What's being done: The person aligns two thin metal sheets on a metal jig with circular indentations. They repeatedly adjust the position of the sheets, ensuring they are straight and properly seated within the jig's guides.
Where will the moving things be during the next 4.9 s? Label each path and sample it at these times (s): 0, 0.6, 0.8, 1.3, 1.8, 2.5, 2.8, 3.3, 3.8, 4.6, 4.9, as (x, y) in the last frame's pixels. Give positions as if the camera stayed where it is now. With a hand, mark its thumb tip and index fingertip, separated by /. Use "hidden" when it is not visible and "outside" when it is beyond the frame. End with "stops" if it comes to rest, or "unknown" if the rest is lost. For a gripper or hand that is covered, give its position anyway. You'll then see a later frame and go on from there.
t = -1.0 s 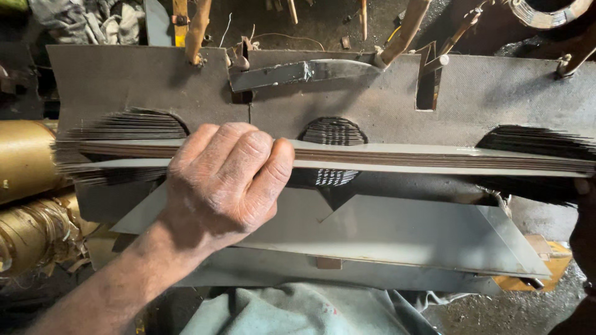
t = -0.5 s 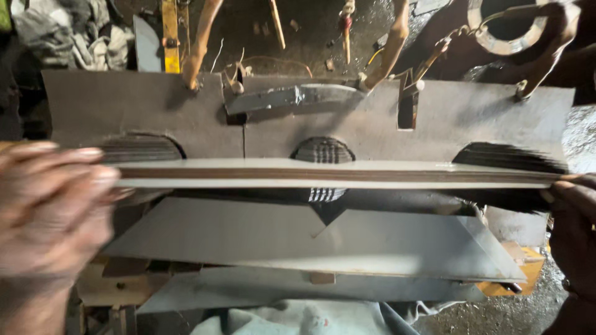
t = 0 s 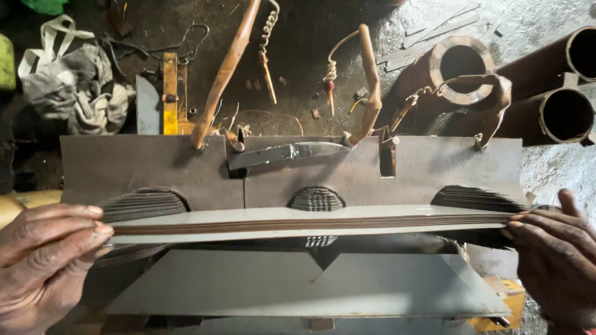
stack of thin grey metal sheets: (315, 226) (310, 228) (309, 229) (311, 230) (311, 227) (304, 226) (279, 218) (290, 221) (293, 219) (287, 224) (290, 223)
left hand: (107, 247)/(106, 232) (102, 262)/(105, 241) (105, 251)/(97, 239) (104, 258)/(105, 237) (104, 242)/(99, 228) (114, 238)/(67, 228) (137, 247)/(81, 231) (141, 254)/(110, 233) (149, 249)/(113, 234) (118, 242)/(102, 238) (107, 249)/(94, 244)
right hand: (516, 228)/(515, 225) (504, 224)/(503, 222) (500, 223)/(500, 220) (503, 224)/(493, 219) (503, 226)/(489, 217) (244, 231)/(213, 219) (233, 231)/(206, 222) (245, 239)/(232, 228) (247, 240)/(232, 224) (227, 223)/(208, 220) (231, 229)/(203, 223)

